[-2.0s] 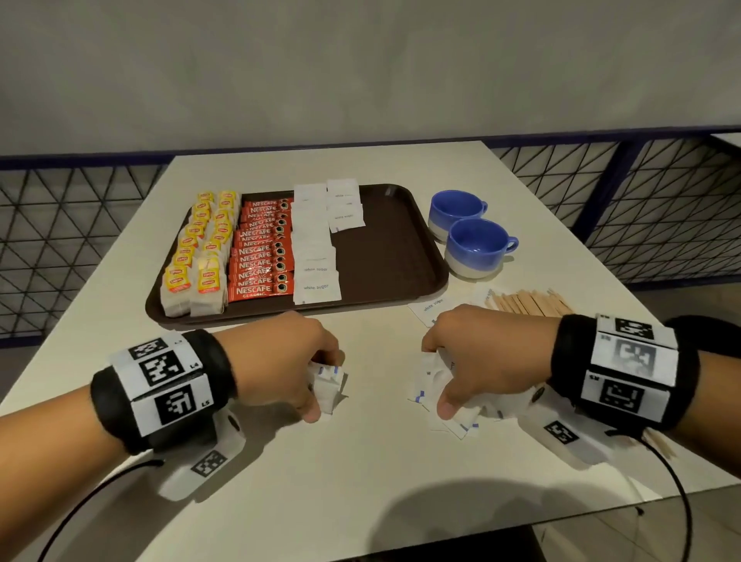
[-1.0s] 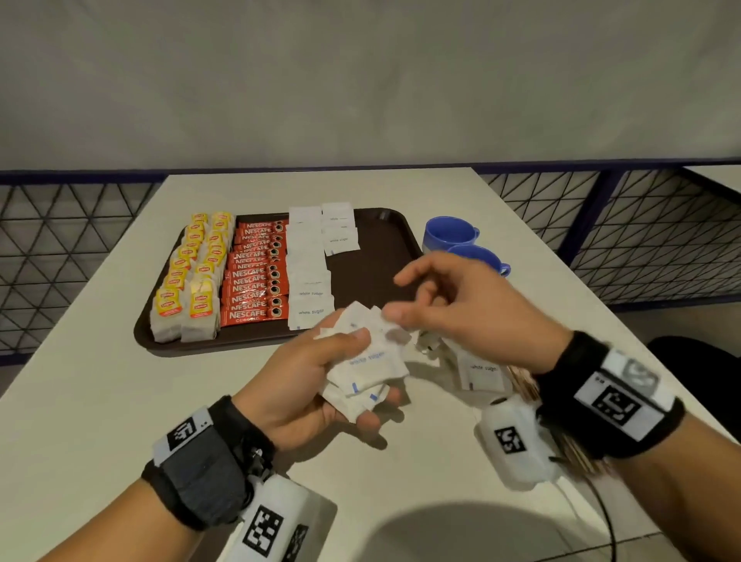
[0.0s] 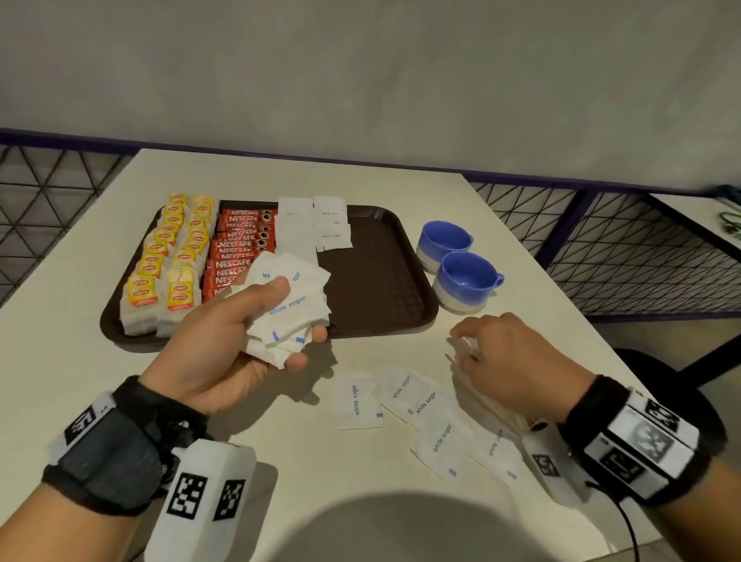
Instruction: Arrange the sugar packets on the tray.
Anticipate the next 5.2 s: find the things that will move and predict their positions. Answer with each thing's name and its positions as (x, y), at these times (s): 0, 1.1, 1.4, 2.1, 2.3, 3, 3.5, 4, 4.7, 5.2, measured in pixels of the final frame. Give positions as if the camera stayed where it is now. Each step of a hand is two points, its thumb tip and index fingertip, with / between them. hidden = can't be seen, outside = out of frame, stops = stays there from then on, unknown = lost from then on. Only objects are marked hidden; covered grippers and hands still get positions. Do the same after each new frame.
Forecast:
stack of white sugar packets: (285, 308) (286, 311) (289, 313) (289, 315) (289, 313) (302, 328) (313, 332) (330, 363) (302, 318) (289, 309)
white sugar packet: hidden hidden hidden hidden hidden (414, 439) (413, 363) (354, 374) hidden hidden
small bunch of white sugar packets: (417, 419) (417, 419) (417, 419) (417, 419) (417, 419) (417, 419) (417, 419) (417, 419) (417, 419) (347, 436)
bunch of wooden stirrers: hidden (518, 434) (528, 380) (547, 385) stops
left hand: (287, 281)/(311, 279) (291, 287)/(311, 286) (293, 288)/(313, 285) (294, 289)/(313, 286) (294, 291)/(312, 290) (307, 306)/(329, 298) (317, 322)/(336, 305) (349, 315)/(374, 325) (310, 320)/(325, 304) (299, 313)/(307, 286)
right hand: (464, 355)/(457, 350) (473, 390)/(460, 388) (482, 409)/(479, 397) (443, 446)/(408, 410) (412, 425)/(411, 378) (412, 475)/(397, 411) (407, 346)/(389, 344) (356, 359)/(338, 350) (427, 519)/(408, 437) (387, 439)/(352, 395)

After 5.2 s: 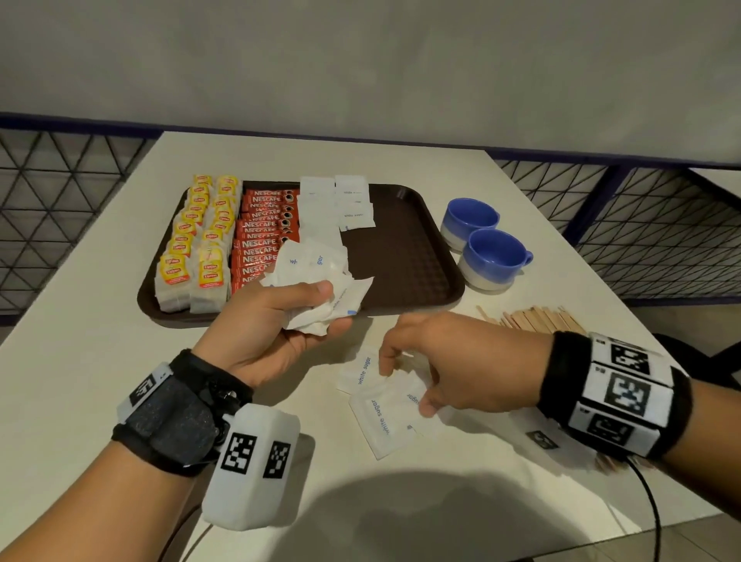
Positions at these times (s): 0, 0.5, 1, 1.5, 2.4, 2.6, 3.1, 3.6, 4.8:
stack of white sugar packets: (318, 285) (309, 281) (311, 278) (313, 283) (347, 314) (356, 323) (349, 314) (320, 288) (305, 274)
small bunch of white sugar packets: (388, 402) (387, 413) (376, 415) (392, 380) (379, 273) (354, 290) hidden hidden hidden
white sugar packet: (433, 337) (433, 337) (433, 337) (433, 337) (433, 337) (433, 337) (433, 337) (421, 337) (418, 334)
left hand: (330, 288)/(335, 262) (323, 283)/(330, 260) (323, 286)/(327, 261) (324, 287)/(329, 262) (359, 313)/(377, 287) (324, 252)/(394, 272) (363, 292)/(375, 280) (325, 268)/(344, 262) (308, 259)/(314, 244)
right hand: (417, 412)/(382, 370) (407, 428)/(408, 391) (392, 439)/(390, 392) (398, 400)/(410, 363) (379, 309)/(376, 272) (350, 324)/(347, 276) (339, 307)/(335, 252) (427, 361)/(425, 365) (414, 332)/(423, 334)

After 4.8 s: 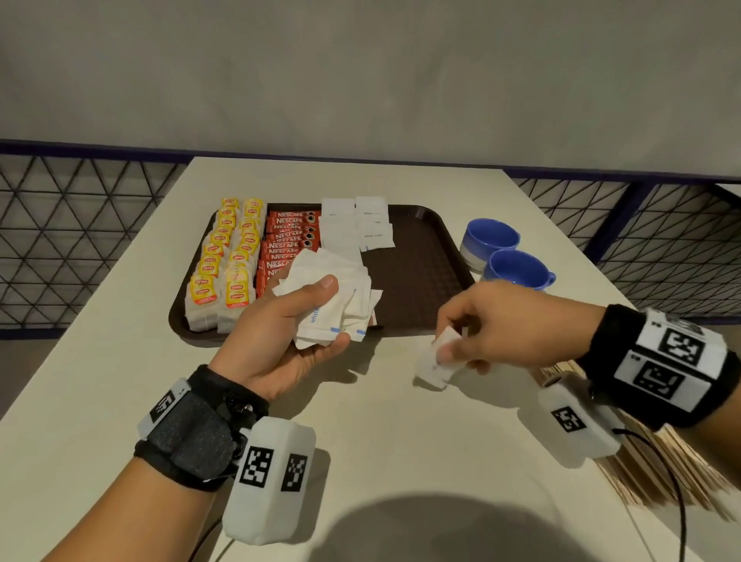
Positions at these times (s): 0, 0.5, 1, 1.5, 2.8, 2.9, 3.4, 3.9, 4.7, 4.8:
stack of white sugar packets: (329, 297) (319, 294) (322, 297) (283, 279) (293, 287) (293, 287) (295, 286) (297, 287) stops
white sugar packet: (440, 357) (384, 223) (374, 234) hidden hidden hidden hidden hidden hidden hidden
white sugar packet: hidden hidden hidden hidden (377, 232) (379, 244) (378, 248) (379, 251) hidden hidden
left hand: (332, 282)/(337, 267) (321, 278)/(320, 261) (320, 282)/(319, 263) (296, 260)/(290, 242) (300, 271)/(300, 252) (299, 271)/(299, 253) (302, 270)/(303, 254) (304, 271)/(301, 253) (308, 267)/(312, 252) (308, 273)/(316, 254)
right hand: (437, 355)/(445, 357) (392, 219)/(394, 218) (380, 241)/(390, 232) (318, 208)/(329, 207) (393, 232)/(388, 228) (394, 235)/(386, 235) (386, 242)/(392, 245) (388, 247)/(395, 252) (336, 236)/(340, 241) (320, 258)/(326, 250)

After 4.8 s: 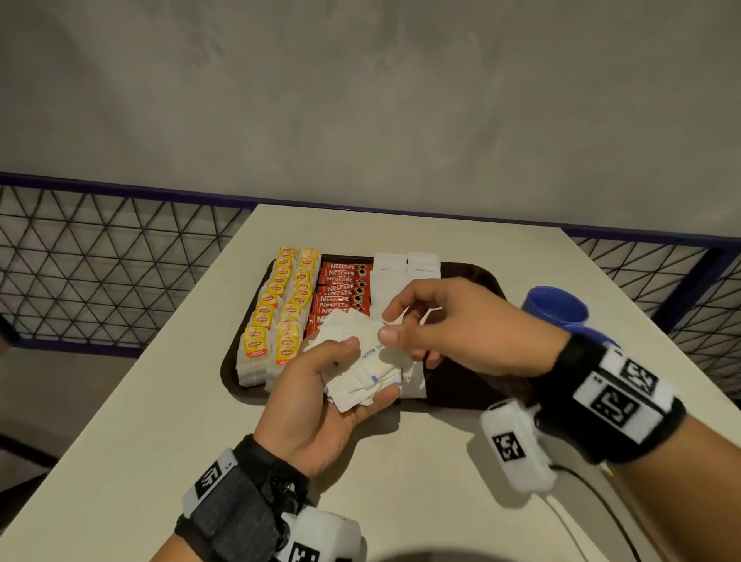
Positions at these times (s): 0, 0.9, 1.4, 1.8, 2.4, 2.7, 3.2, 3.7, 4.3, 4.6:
white sugar packet: (380, 353) (455, 304) (436, 321) (427, 322) hidden hidden hidden hidden hidden hidden
white sugar packet: hidden hidden hidden hidden (363, 353) (384, 353) (393, 366) (438, 305) (435, 328) (435, 329)
left hand: (364, 345)/(372, 322) (364, 339)/(363, 324) (364, 341)/(361, 322) (364, 342)/(361, 319) (351, 350)/(360, 318) (372, 363)/(374, 322) (370, 346)/(365, 322) (355, 333)/(356, 319) stops
right hand: (379, 333)/(384, 321) (458, 300)/(463, 289) (439, 319)/(441, 311) (431, 339)/(433, 329) (392, 310)/(396, 307) (387, 336)/(391, 310) (411, 354)/(415, 340) (452, 302)/(445, 293) (447, 332)/(443, 325) (441, 333)/(443, 322)

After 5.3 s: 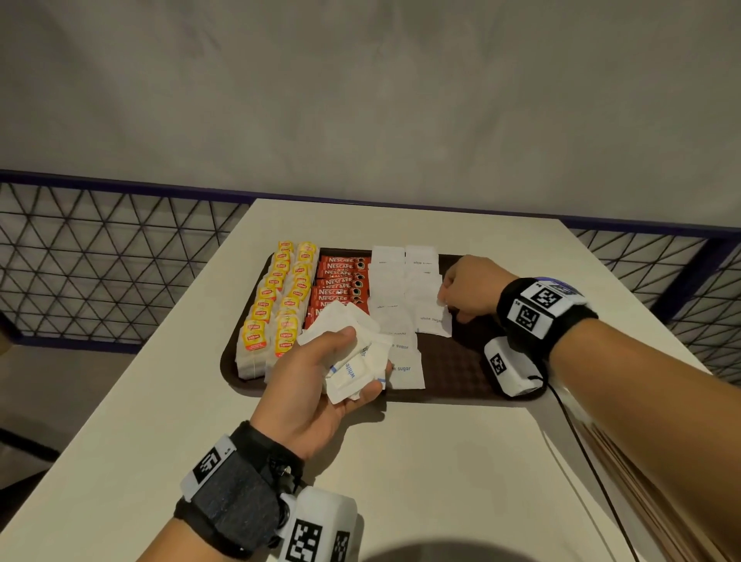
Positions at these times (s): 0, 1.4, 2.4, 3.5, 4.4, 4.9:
stack of white sugar packets: (348, 350) (329, 336) (330, 334) (346, 339) (350, 342) (334, 338)
white sugar packet: hidden (378, 317) (436, 314) hidden hidden hidden
left hand: (354, 332)/(358, 317) (345, 329)/(349, 307) (350, 335)/(345, 309) (370, 351)/(369, 310) (353, 329)/(365, 309) (370, 342)/(373, 316)
right hand: (449, 299)/(449, 299) (393, 319)/(395, 295) (452, 319)/(445, 303) (367, 346)/(371, 317) (418, 339)/(401, 342) (392, 343)/(397, 323)

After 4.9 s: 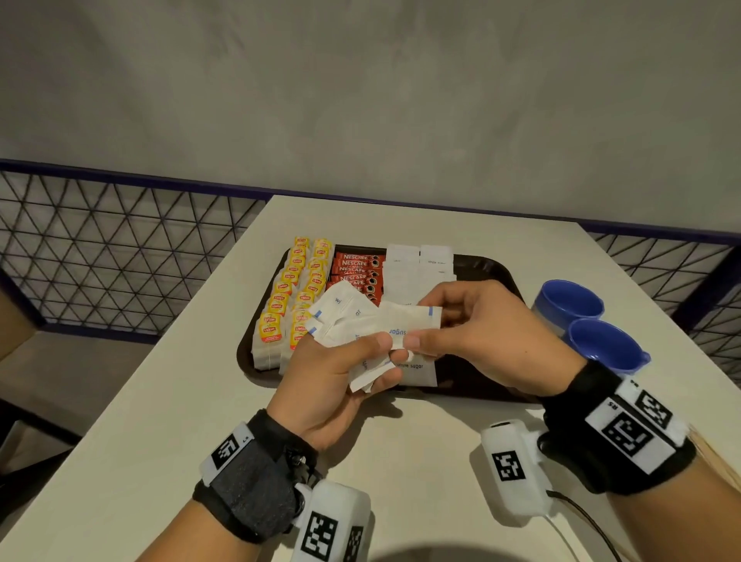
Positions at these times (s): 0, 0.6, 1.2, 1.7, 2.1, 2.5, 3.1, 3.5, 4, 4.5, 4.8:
stack of white sugar packets: (350, 333) (354, 338) (342, 332) (350, 337) (350, 336) (363, 337) (360, 341) (334, 327) (344, 333) stops
white sugar packet: (408, 327) (414, 348) (437, 311) (449, 331) (450, 332) hidden hidden hidden hidden hidden hidden
white sugar packet: hidden hidden hidden hidden hidden (394, 331) (403, 363) (407, 329) (452, 337) (452, 341) (456, 351)
left hand: (386, 338)/(389, 312) (391, 333)/(391, 313) (377, 323)/(379, 317) (377, 322)/(377, 318) (361, 347)/(376, 311) (392, 352)/(395, 307) (397, 329)/(397, 318) (379, 341)/(371, 306) (385, 340)/(388, 329) stops
right hand: (407, 339)/(413, 319) (422, 336)/(398, 320) (453, 315)/(454, 304) (457, 333)/(451, 325) (448, 320)/(452, 311) (402, 338)/(402, 305) (417, 345)/(409, 334) (428, 326)/(423, 314) (466, 335)/(459, 326) (458, 320)/(447, 326) (453, 339)/(445, 349)

